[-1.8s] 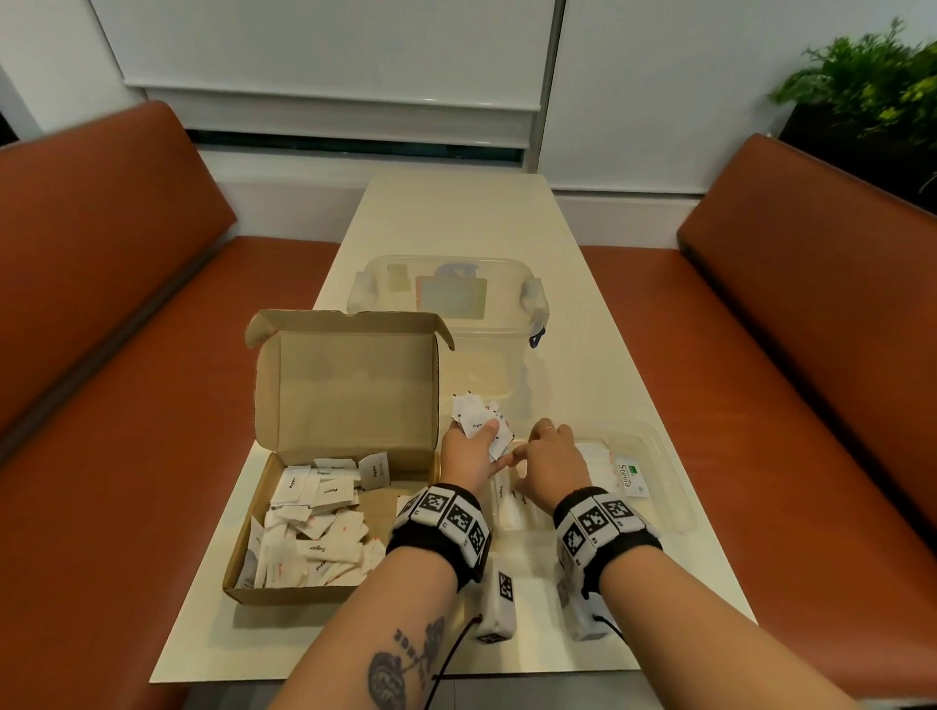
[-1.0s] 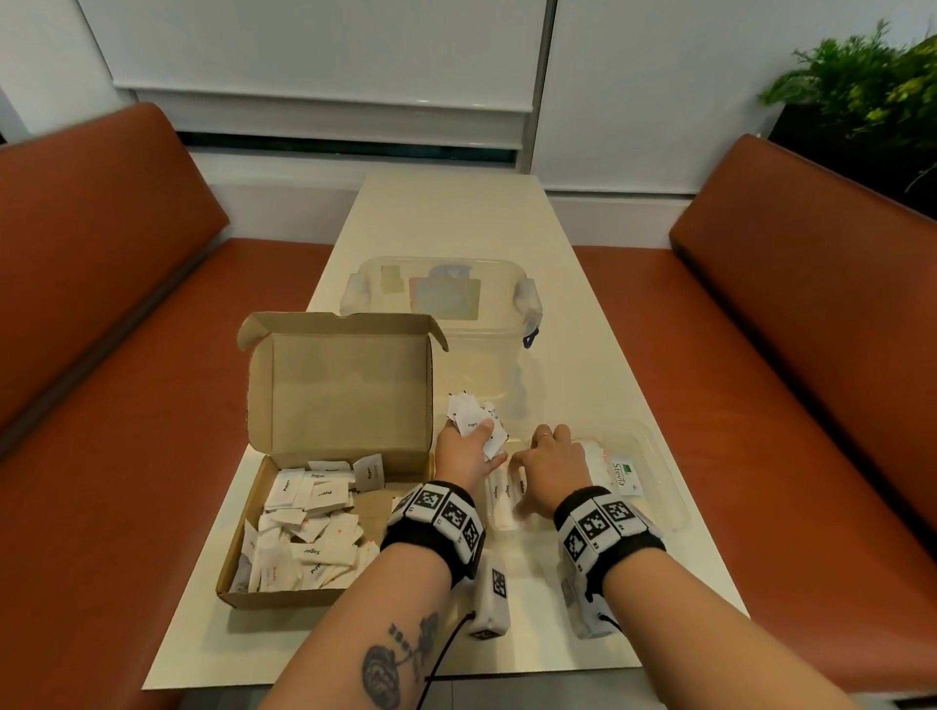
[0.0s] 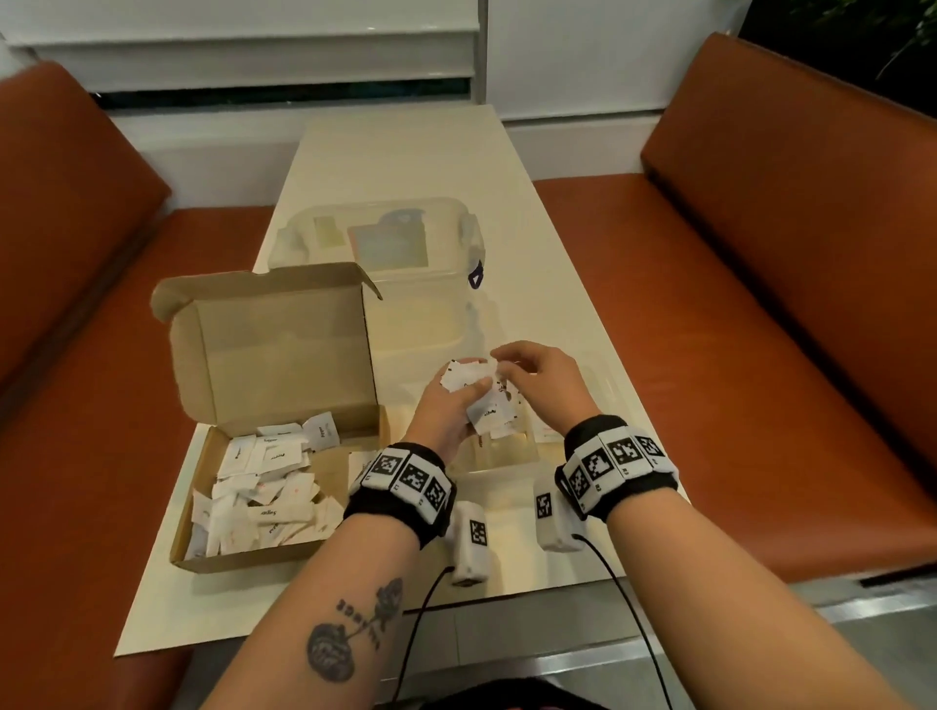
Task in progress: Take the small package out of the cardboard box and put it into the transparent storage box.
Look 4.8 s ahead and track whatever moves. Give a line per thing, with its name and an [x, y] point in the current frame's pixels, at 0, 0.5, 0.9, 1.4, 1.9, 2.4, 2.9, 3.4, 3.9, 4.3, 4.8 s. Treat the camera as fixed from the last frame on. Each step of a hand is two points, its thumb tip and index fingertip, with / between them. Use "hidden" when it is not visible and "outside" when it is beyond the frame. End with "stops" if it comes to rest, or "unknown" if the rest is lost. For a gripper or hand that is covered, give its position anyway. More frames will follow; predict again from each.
bunch of white sachets: [483, 392] [446, 392] [460, 391] [441, 387] [444, 388] [446, 387] [441, 382] [457, 393] stops
white sugar sachet: hidden [482, 395] [498, 381] [503, 411] [497, 414] [496, 415] hidden hidden hidden hidden hidden
white sugar sachet: hidden hidden hidden hidden hidden hidden hidden hidden [479, 389] [504, 406] [499, 415]
left hand: [491, 379]/[488, 359] [456, 382]/[450, 365] [479, 398]/[469, 373] [461, 389]/[435, 368] [465, 392]/[444, 368] [468, 395]/[457, 368] [463, 374]/[452, 355] [455, 370]/[466, 350] [456, 378]/[461, 360] [453, 382]/[451, 362] [454, 385]/[452, 364]
right hand: [503, 363]/[491, 355] [494, 389]/[494, 385] [491, 397]/[489, 382] [512, 402]/[515, 404] [512, 423]/[509, 415] [495, 408]/[498, 404] [464, 396]/[458, 374] [463, 390]/[465, 373] [481, 383]/[481, 384] [517, 421]/[518, 422] [509, 429]/[507, 420]

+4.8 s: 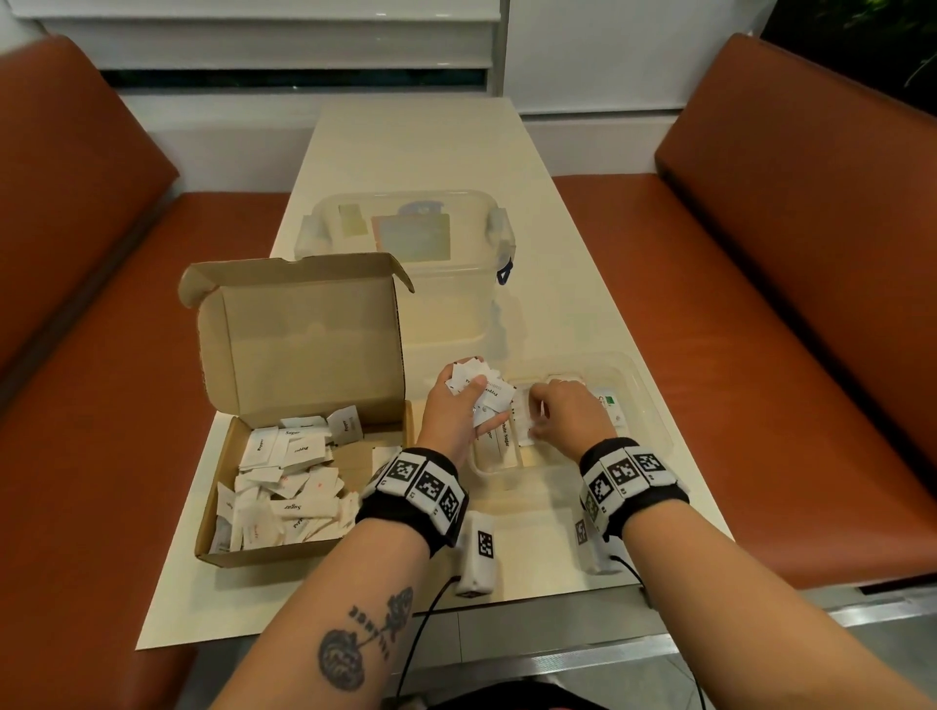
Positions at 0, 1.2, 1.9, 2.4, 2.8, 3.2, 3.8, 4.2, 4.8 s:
white sugar sachet: hidden [538, 391] [534, 386] [530, 415] [524, 412] [532, 424] hidden hidden hidden
white sugar sachet: hidden hidden hidden hidden hidden hidden hidden [513, 402] [527, 416]
left hand: [484, 380]/[482, 359] [509, 380]/[514, 357] [490, 381]/[484, 356] [492, 383]/[486, 358] [491, 385]/[487, 358] [503, 392]/[499, 363] [517, 421]/[516, 376] [495, 394]/[506, 379] [492, 402]/[496, 377]
right hand: [535, 427]/[534, 418] [542, 369]/[528, 374] [545, 379]/[542, 379] [536, 409]/[526, 411] [533, 420]/[531, 418] [520, 381]/[517, 384] [508, 402]/[510, 398] [518, 389]/[524, 389] [534, 419]/[527, 417]

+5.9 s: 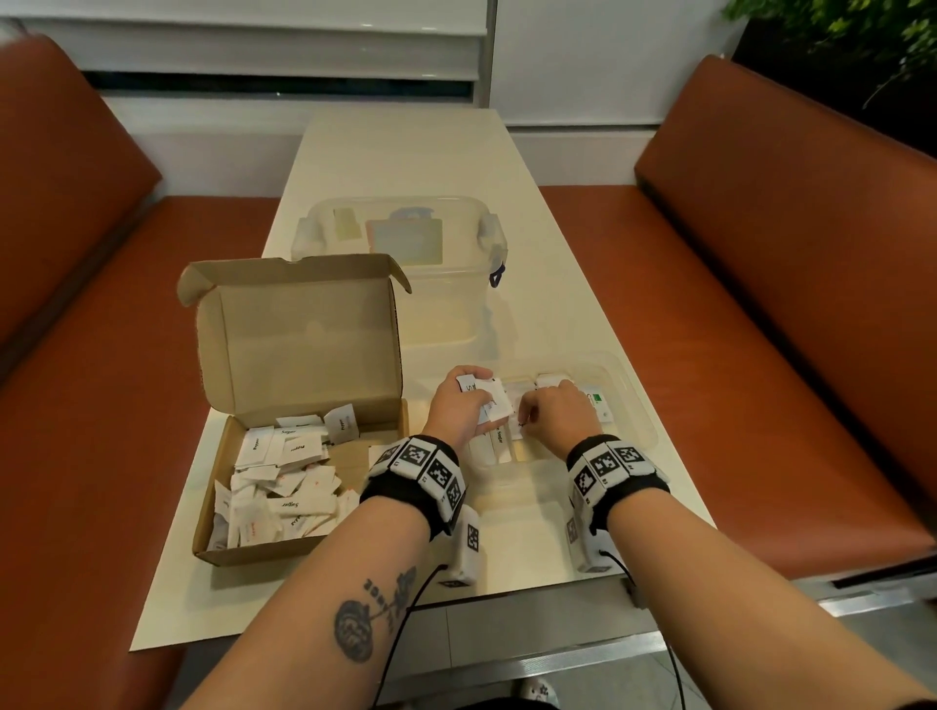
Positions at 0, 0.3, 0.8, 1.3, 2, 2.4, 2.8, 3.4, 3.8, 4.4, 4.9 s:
white sugar sachet: hidden hidden [504, 393] [510, 383] [521, 417] [520, 419] [518, 422] [525, 427] [525, 427] hidden hidden
white sugar sachet: hidden hidden hidden hidden hidden hidden hidden [502, 387] [531, 395] [523, 420] [526, 428]
left hand: [488, 403]/[494, 378] [497, 397]/[496, 374] [490, 387]/[492, 374] [492, 378]/[493, 374] [489, 377]/[488, 375] [490, 378]/[486, 374] [492, 381]/[489, 375] [490, 380]/[489, 377] [494, 383]/[490, 375] stops
right hand: [528, 414]/[520, 417] [496, 392]/[512, 394] [509, 389]/[511, 391] [518, 387]/[518, 386] [525, 418]/[522, 420] [528, 424]/[525, 416] [524, 422]/[523, 420] [508, 389]/[513, 390] [543, 388]/[539, 395] [528, 422]/[525, 417] [525, 391]/[524, 398]

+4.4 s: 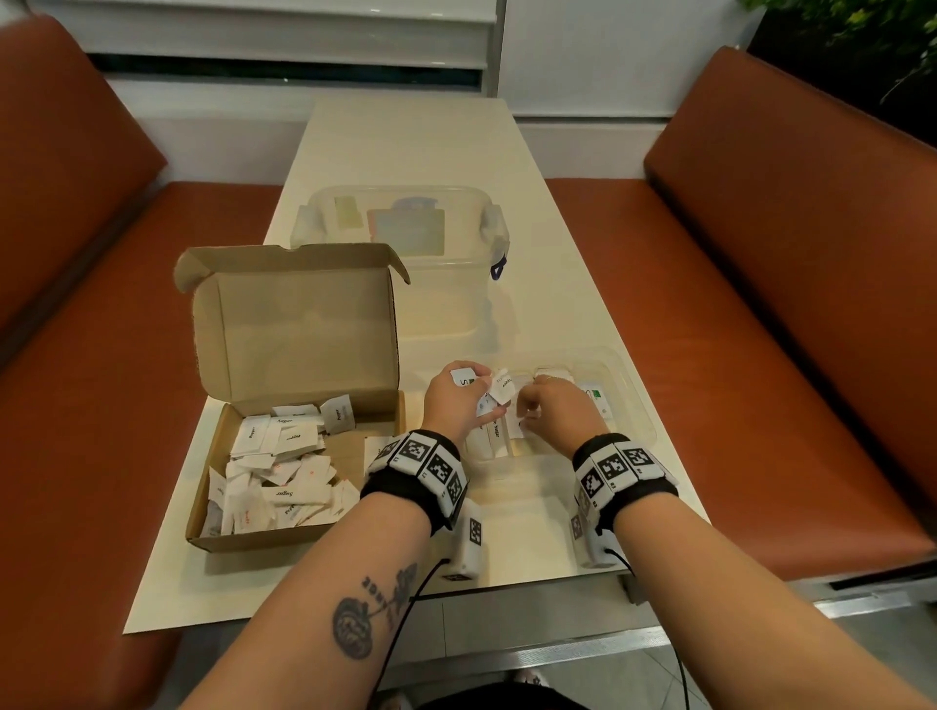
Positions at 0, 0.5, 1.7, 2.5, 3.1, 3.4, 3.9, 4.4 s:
white sugar sachet: hidden [503, 386] [518, 384] [520, 410] [516, 416] [514, 416] [524, 420] [524, 420]
green and white Stevia sachet: hidden hidden hidden hidden hidden hidden [472, 372] [508, 369]
left hand: [491, 385]/[491, 374] [491, 383]/[492, 374] [502, 383]/[501, 374] [501, 382]/[493, 369] [502, 384]/[494, 371] [501, 386]/[494, 372] [497, 367]/[490, 362] [492, 378]/[495, 364]
right hand: [526, 417]/[522, 411] [523, 385]/[522, 392] [517, 386]/[536, 397] [520, 416]/[524, 414] [521, 425]/[524, 421] [520, 418]/[521, 416] [489, 392]/[500, 375] [515, 387]/[518, 381]

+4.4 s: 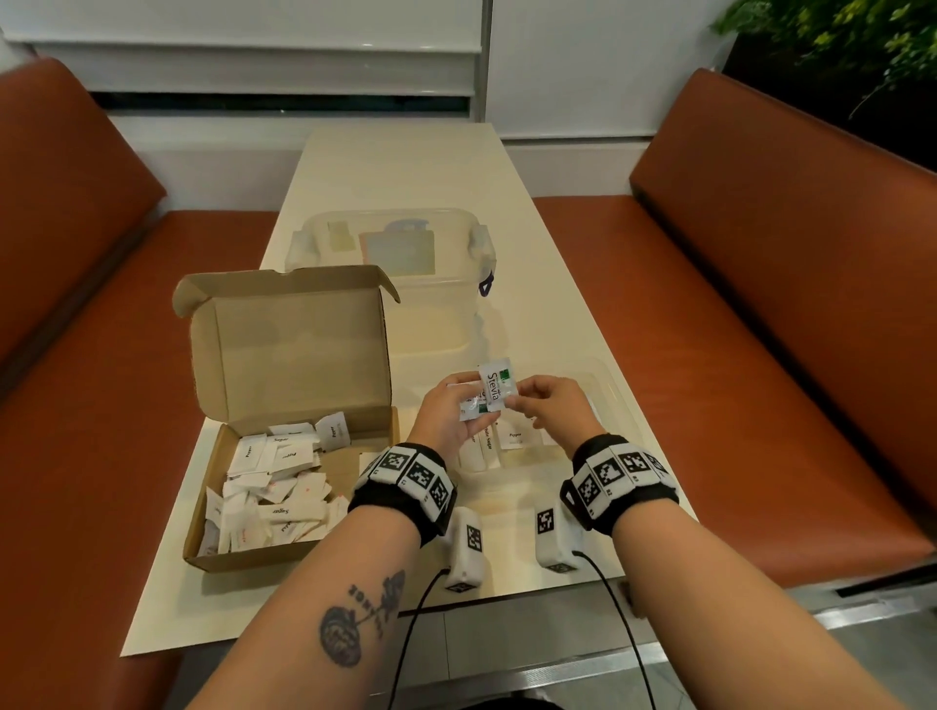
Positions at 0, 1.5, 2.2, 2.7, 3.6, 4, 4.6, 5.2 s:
bunch of white sachets: [473, 408] [479, 397] [484, 393] [482, 397] [489, 394] [488, 397] [491, 393] hidden
green and white Stevia sachet: [498, 382] [584, 413] hidden hidden [591, 431] hidden hidden hidden
green and white Stevia sachet: hidden hidden [504, 393] [522, 393] [592, 382] [582, 406] hidden hidden
green and white Stevia sachet: hidden hidden hidden [482, 397] [489, 394] [488, 396] [491, 393] [512, 380]
left hand: [483, 391]/[485, 378] [487, 393]/[490, 379] [503, 387]/[498, 375] [486, 370]/[492, 374] [499, 382]/[500, 377] [499, 384]/[500, 379] [498, 377]/[497, 380] [481, 355]/[483, 370]
right hand: [506, 400]/[509, 394] [598, 425]/[581, 420] [507, 388]/[516, 390] [523, 369]/[511, 371] [596, 383]/[596, 375] [589, 396]/[588, 389] [526, 379]/[529, 385] [525, 365]/[523, 368]

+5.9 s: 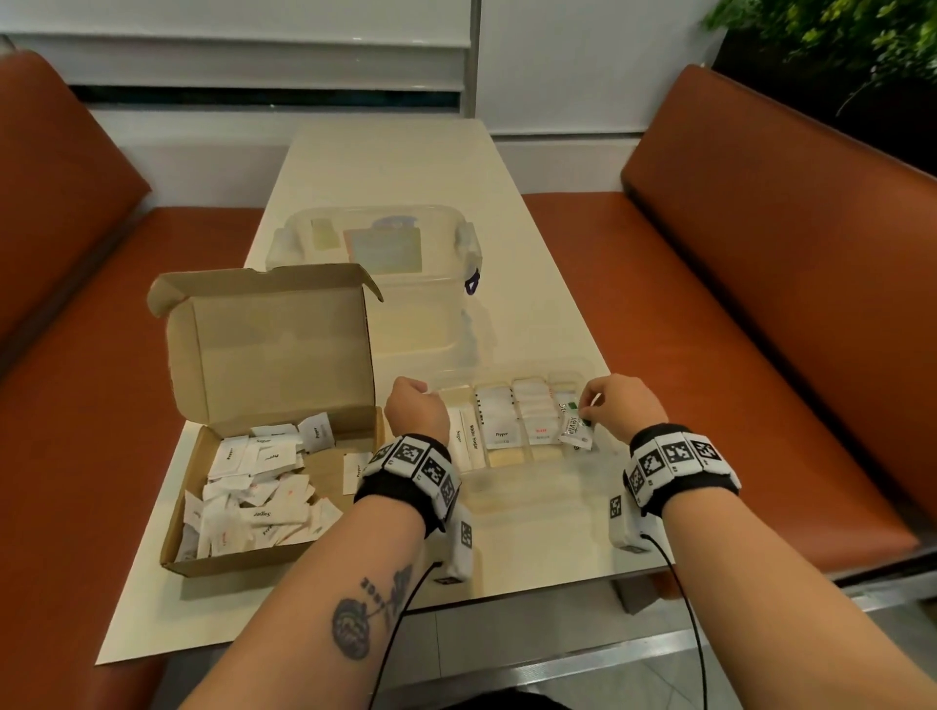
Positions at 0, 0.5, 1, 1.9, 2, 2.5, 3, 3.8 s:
left hand: [425, 395]/[421, 387] [421, 400]/[421, 389] [422, 399]/[422, 390] [431, 378]/[421, 379] [417, 369]/[413, 368] [191, 434]/[194, 416] [176, 467]/[182, 470] [180, 467]/[187, 472]
right hand: [585, 409]/[583, 414] [581, 414]/[579, 417] [583, 444]/[575, 425] [536, 378]/[536, 381] [495, 365]/[497, 371] [286, 492]/[308, 468] [254, 539]/[291, 491] [277, 529]/[274, 502]

